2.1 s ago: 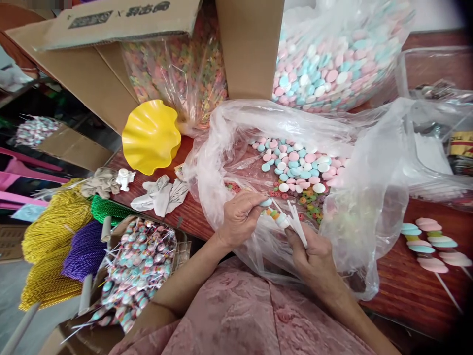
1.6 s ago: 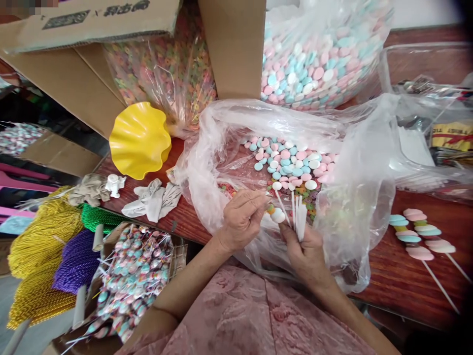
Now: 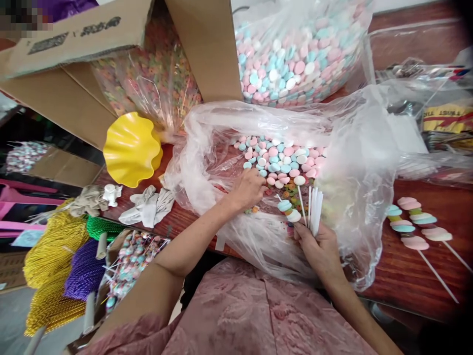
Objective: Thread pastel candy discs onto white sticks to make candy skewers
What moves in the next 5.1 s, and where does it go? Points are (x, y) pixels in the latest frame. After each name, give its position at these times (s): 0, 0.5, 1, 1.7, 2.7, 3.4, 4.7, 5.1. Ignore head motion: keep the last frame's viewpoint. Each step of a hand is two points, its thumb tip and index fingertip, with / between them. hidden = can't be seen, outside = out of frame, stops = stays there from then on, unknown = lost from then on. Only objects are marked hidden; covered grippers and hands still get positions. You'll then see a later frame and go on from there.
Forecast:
bunch of white sticks: (316, 211) (320, 214) (323, 216) (325, 217) (301, 224) (304, 225) (313, 224) (308, 223)
candy skewer stick: (290, 211) (292, 214) (294, 213) (295, 214) (277, 218) (276, 218) (289, 217) (286, 216)
blue candy disc: (285, 205) (287, 208) (289, 208) (290, 208) (271, 212) (272, 213) (285, 211) (281, 210)
red gummy ring: hidden hidden hidden hidden (260, 209) (262, 210) (280, 205) (277, 204)
left hand: (262, 185)/(262, 187) (268, 191)/(268, 196) (255, 185)/(252, 187) (266, 202)/(269, 206) (263, 210)/(266, 204) (267, 209)/(271, 210) (245, 162)/(250, 163) (247, 162)/(253, 164)
right hand: (295, 223)/(297, 236) (296, 225)/(300, 240) (298, 226)/(300, 239) (298, 227)/(299, 239) (287, 232)/(287, 243) (282, 233)/(288, 249) (293, 229)/(295, 242) (291, 228)/(295, 243)

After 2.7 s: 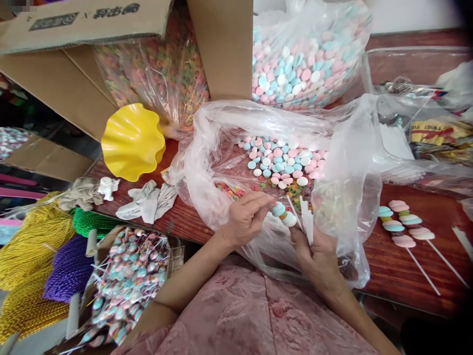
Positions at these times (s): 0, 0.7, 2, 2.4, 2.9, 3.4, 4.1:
bunch of white sticks: (307, 221) (309, 222) (316, 222) (312, 221) (315, 215) (295, 222) (287, 224)
candy skewer stick: (284, 215) (282, 215) (292, 216) (290, 215) (288, 211) (272, 216) (270, 218)
blue candy disc: (278, 209) (278, 211) (288, 210) (285, 209) (283, 205) (266, 211) (264, 213)
red gummy ring: (271, 205) (272, 207) (284, 204) (281, 203) (279, 197) (262, 204) (259, 206)
left hand: (273, 206)/(276, 200) (279, 205)/(280, 207) (250, 161)/(254, 162) (251, 161)/(257, 163) (257, 167)/(261, 162) (245, 192)/(245, 182) (251, 201)/(250, 189)
right hand: (294, 229)/(293, 239) (288, 230)/(293, 246) (297, 226)/(298, 239) (296, 226)/(299, 240) (292, 224)/(295, 240) (277, 229)/(281, 244) (277, 233)/(281, 247)

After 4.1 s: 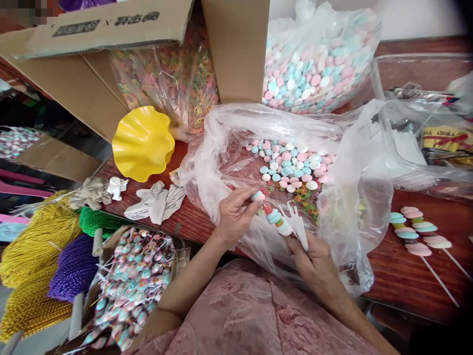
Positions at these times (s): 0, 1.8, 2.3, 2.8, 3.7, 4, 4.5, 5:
bunch of white sticks: (299, 228) hidden hidden (407, 252) (331, 220) (317, 220) (305, 220) (328, 225)
candy skewer stick: (279, 222) hidden hidden (470, 249) stops
candy skewer stick: hidden hidden hidden hidden (312, 210) (300, 209) (289, 211) (287, 211)
blue candy disc: (273, 216) hidden hidden (465, 241) stops
red gummy ring: (268, 209) hidden hidden (461, 232) stops
blue and white candy disc: (258, 197) hidden hidden (455, 224) stops
blue and white candy disc: hidden hidden hidden hidden hidden (286, 180) (281, 187) (277, 188)
left hand: (262, 204)/(261, 192) (269, 197)/(272, 182) (264, 193)/(268, 196) (263, 180)/(266, 181) (262, 177)/(269, 179) (291, 186)/(291, 174) (286, 194)/(281, 180) (275, 195)/(282, 185)

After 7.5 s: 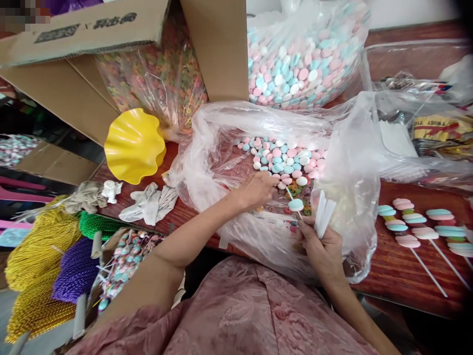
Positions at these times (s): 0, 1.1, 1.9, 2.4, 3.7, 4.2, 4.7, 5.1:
bunch of white sticks: (324, 215) (318, 220) (310, 224) (307, 222) (294, 234) (297, 234) (315, 227) (342, 213)
candy skewer stick: (296, 205) (294, 209) (290, 211) (288, 211) (276, 217) (275, 217) (288, 219) (311, 204)
blue and white candy disc: (296, 205) (294, 209) (290, 211) (288, 211) (276, 217) (275, 217) (294, 225) (313, 211)
orange-green gummy ring: hidden hidden hidden hidden (264, 206) (268, 212) (292, 207) (311, 203)
left hand: (271, 190)/(277, 190) (275, 189)/(287, 178) (262, 200)/(268, 202) (266, 198)/(275, 195) (267, 205)/(267, 198) (272, 211)/(266, 188) (295, 221)/(277, 182) (274, 172)/(267, 171)
right hand: (299, 222)/(296, 223) (298, 227)/(293, 225) (295, 229)/(289, 226) (293, 228)/(287, 225) (296, 240)/(283, 238) (291, 240)/(284, 244) (292, 232)/(289, 242) (310, 219)/(309, 229)

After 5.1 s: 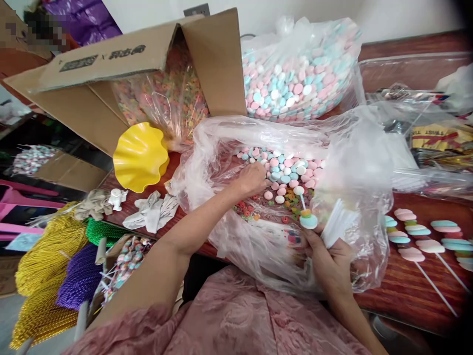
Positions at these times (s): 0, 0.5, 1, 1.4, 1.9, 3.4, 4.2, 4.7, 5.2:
bunch of white sticks: (337, 224) (325, 233) (322, 243) (322, 237) (295, 240) (291, 243) (297, 234) (330, 222) (319, 228)
candy skewer stick: (306, 214) (299, 221) (296, 225) (297, 221) (276, 228) (268, 230) (270, 223) (300, 215) (295, 219)
blue and white candy disc: (308, 221) (301, 228) (299, 232) (300, 229) (280, 233) (272, 237) (273, 231) (303, 221) (298, 226)
orange-green gummy ring: (306, 213) (298, 220) (295, 225) (297, 220) (275, 227) (267, 229) (269, 222) (300, 215) (295, 220)
blue candy disc: hidden hidden hidden (269, 186) (255, 207) (255, 211) (261, 209) (299, 207) (292, 212)
left hand: (271, 181)/(264, 180) (258, 188)/(269, 179) (265, 184)/(267, 185) (274, 194)/(277, 184) (262, 217)/(257, 201) (254, 217)/(264, 215) (265, 219)/(265, 204) (273, 196)/(279, 190) (250, 178)/(252, 180)
right hand: (305, 229)/(305, 239) (302, 237)/(297, 239) (299, 243)/(295, 249) (301, 239)/(296, 242) (286, 247)/(287, 259) (275, 247)/(275, 259) (274, 241)/(274, 252) (298, 229)/(299, 240) unknown

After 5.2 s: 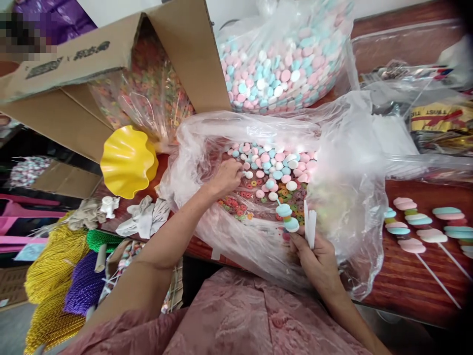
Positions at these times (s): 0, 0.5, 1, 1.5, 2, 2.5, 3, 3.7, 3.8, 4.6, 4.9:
bunch of white sticks: (313, 225) (304, 230) (305, 229) (306, 238) (294, 238) (282, 247) (295, 239) (300, 234) (300, 236) (308, 237) (286, 239)
candy skewer stick: (288, 216) (284, 220) (286, 220) (278, 226) (269, 225) (263, 228) (274, 228) (279, 221) (279, 222) (282, 223) (261, 224)
blue and white candy disc: (292, 224) (288, 227) (289, 226) (284, 234) (273, 233) (268, 234) (277, 232) (285, 228) (284, 229) (287, 231) (267, 231)
orange-green gummy ring: (288, 217) (284, 221) (286, 220) (278, 227) (268, 226) (263, 228) (271, 226) (281, 224) (280, 225) (283, 226) (263, 227)
blue candy disc: (285, 209) (281, 213) (281, 212) (272, 218) (264, 217) (259, 221) (271, 224) (277, 217) (276, 218) (279, 219) (258, 220)
orange gummy ring: hidden hidden hidden (250, 203) (250, 214) (247, 219) (259, 215) (272, 211) (270, 212) (274, 212) (252, 215)
pale candy disc: hidden hidden hidden hidden hidden hidden hidden hidden hidden (241, 177) (233, 203)
left hand: (242, 176)/(245, 178) (252, 185)/(255, 187) (258, 187)/(260, 191) (253, 208)/(250, 195) (248, 220)/(248, 203) (251, 218)/(257, 215) (260, 219)/(268, 219) (245, 170)/(248, 172) (246, 169)/(250, 165) (241, 181)/(245, 179) (236, 198)/(236, 195)

